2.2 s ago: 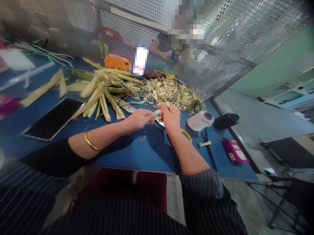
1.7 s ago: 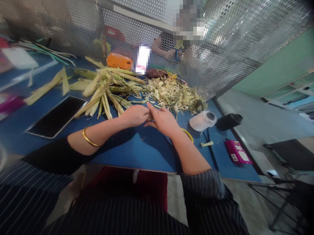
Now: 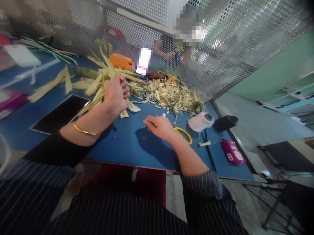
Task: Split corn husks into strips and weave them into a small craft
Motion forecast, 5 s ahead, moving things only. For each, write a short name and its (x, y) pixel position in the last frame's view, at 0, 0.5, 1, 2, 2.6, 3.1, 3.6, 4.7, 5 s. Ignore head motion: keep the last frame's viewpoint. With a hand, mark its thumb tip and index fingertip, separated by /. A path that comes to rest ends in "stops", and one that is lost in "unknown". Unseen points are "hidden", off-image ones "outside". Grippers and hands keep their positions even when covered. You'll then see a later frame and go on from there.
scissors with red and yellow handles: (179, 133) (179, 133) (179, 133) (179, 133) (179, 133) (179, 133) (179, 133) (176, 129) (170, 132)
broad yellow-green corn husk piece: (109, 69) (116, 68) (147, 88) (131, 79) (122, 79) (153, 85) (160, 100) (143, 85) (139, 85)
narrow corn husk strip: (123, 110) (129, 107) (136, 120) (133, 116) (133, 113) (135, 118) (137, 125) (135, 120) (139, 121)
narrow corn husk strip: (140, 102) (143, 98) (155, 105) (153, 100) (153, 101) (165, 110) (164, 112) (153, 100) (153, 102)
left hand: (125, 78)/(124, 83) (130, 75)/(133, 82) (157, 100)/(152, 106) (145, 92)/(140, 96) (138, 91)/(136, 93) (154, 94)/(155, 94) (163, 112)/(159, 118) (155, 100)/(152, 103) (155, 100)/(154, 101)
right hand: (145, 121)/(146, 126) (148, 99)/(147, 101) (155, 105)/(154, 110) (162, 107)/(159, 111) (166, 107)/(164, 112) (169, 108)/(168, 113) (165, 111)/(166, 118) (173, 137)/(173, 124) (164, 140)/(166, 127)

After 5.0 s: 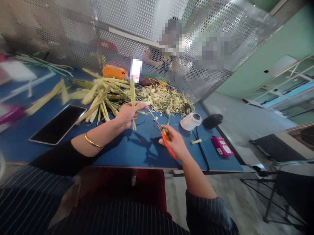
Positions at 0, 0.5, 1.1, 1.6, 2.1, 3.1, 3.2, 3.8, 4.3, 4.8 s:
scissors with red and yellow handles: (163, 133) (158, 130) (159, 130) (162, 120) (166, 124) stops
broad yellow-green corn husk piece: (132, 93) (135, 97) (136, 98) (138, 96) (133, 94) (147, 108) (147, 108) (151, 108) (128, 91) (126, 92)
narrow corn husk strip: (134, 125) (136, 128) (135, 129) (135, 128) (134, 123) (135, 134) (135, 135) (135, 137) (138, 120) (137, 122)
narrow corn husk strip: (146, 107) (147, 110) (145, 112) (147, 109) (147, 107) (143, 128) (142, 128) (153, 120) (140, 119) (138, 123)
left hand: (147, 105)/(146, 106) (148, 109)/(148, 111) (149, 110)/(147, 112) (147, 106)/(148, 110) (146, 104)/(143, 107) (154, 117)/(151, 126) (154, 118)/(150, 125) (156, 118)/(151, 124) (140, 94)/(141, 102) (137, 92)/(138, 102)
right hand: (158, 141)/(160, 128) (153, 134)/(155, 126) (155, 133)/(155, 127) (164, 123)/(167, 119) (149, 110)/(148, 113) (149, 124)/(153, 129) (147, 125)/(152, 130) (161, 106)/(159, 109) (142, 122)/(145, 125) (141, 122)/(143, 124)

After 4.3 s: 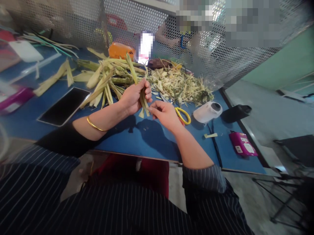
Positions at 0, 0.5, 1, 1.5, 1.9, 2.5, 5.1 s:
broad yellow-green corn husk piece: (132, 70) (130, 71) (137, 73) (158, 87) (150, 86) (162, 100) (132, 76)
narrow corn husk strip: (143, 106) (142, 108) (143, 106) (149, 110) (154, 107) (160, 105) (158, 127)
narrow corn husk strip: (146, 106) (143, 109) (144, 106) (159, 100) (156, 106) (162, 105) (160, 127)
left hand: (147, 75)/(148, 85) (143, 73)/(144, 85) (144, 71)/(149, 91) (166, 98)/(158, 109) (154, 96)/(156, 105) (160, 103)/(152, 107) (124, 69)/(129, 50)
right hand: (148, 109)/(151, 113) (146, 109)/(149, 112) (142, 113)/(143, 121) (164, 95)/(162, 98) (173, 89)/(169, 96) (166, 99)/(165, 97) (153, 111)/(156, 118)

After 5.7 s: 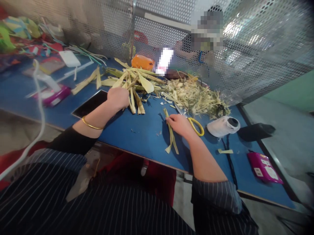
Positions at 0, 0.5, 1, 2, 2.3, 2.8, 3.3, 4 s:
tapered pale yellow corn husk: (98, 78) (102, 73) (106, 67) (175, 104) (169, 104) (171, 104) stops
left hand: (128, 102)/(126, 102) (118, 77)/(107, 77) (113, 75)/(97, 70) (171, 109)/(168, 112) (170, 111)/(165, 112) (172, 115)/(166, 114) (174, 113)/(169, 114) (173, 113)/(170, 114)
right hand: (167, 118)/(169, 125) (167, 118)/(168, 124) (167, 117)/(168, 123) (169, 110)/(170, 113) (166, 116)/(168, 115) (169, 111)/(171, 114) stops

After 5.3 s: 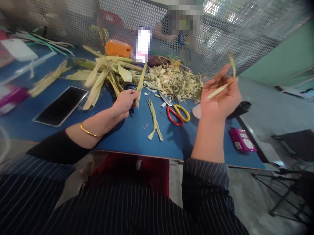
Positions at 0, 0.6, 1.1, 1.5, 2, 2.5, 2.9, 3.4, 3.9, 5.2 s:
scissors with red and yellow handles: (172, 108) (172, 108) (172, 108) (172, 108) (172, 106) (173, 99) (168, 102) (168, 101) (172, 105) (185, 112)
tapered pale yellow corn husk: (141, 84) (145, 96) (145, 96) (145, 96) (145, 96) (145, 96) (145, 96) (145, 96) (145, 96) (137, 81)
pale corn husk strip: (227, 84) (158, 93) (158, 101) (150, 95) (147, 91) (142, 85) (143, 89) (144, 88) (150, 97) (154, 106)
left hand: (142, 94)/(139, 96) (147, 95)/(150, 87) (151, 100)/(149, 105) (145, 96)/(145, 100) (144, 94)/(143, 98) (140, 88)/(140, 94) (143, 90)/(142, 95) (143, 90)/(143, 95) (148, 98)/(149, 99) (131, 89)/(130, 90)
right hand: (229, 75)/(231, 82) (163, 99)/(164, 102) (163, 99)/(164, 101) (171, 112)/(174, 105) (177, 111)/(177, 105) (167, 106)/(167, 97) (163, 106)/(163, 102) (161, 103)/(163, 102) (172, 108)/(177, 105) (162, 121)/(165, 127)

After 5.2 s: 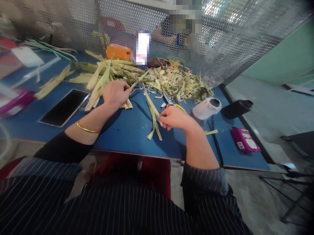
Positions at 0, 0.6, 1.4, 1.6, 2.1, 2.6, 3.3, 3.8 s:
tapered pale yellow corn husk: (136, 82) (156, 92) (159, 101) (158, 102) (158, 101) (158, 100) (155, 103) (153, 102)
pale corn husk strip: (153, 106) (156, 124) stops
left hand: (131, 90)/(130, 92) (155, 105)/(152, 108) (156, 110)/(153, 110) (156, 110)/(152, 110) (156, 110)/(152, 108) (156, 108)/(153, 108) (156, 106)/(152, 108) (156, 106)/(151, 107)
right hand: (162, 121)/(164, 127) (155, 102)/(154, 104) (151, 104)/(155, 107) (151, 104)/(154, 104) (151, 103)/(156, 106) (155, 101)/(161, 104) (156, 99)/(160, 102) (153, 103)/(153, 101)

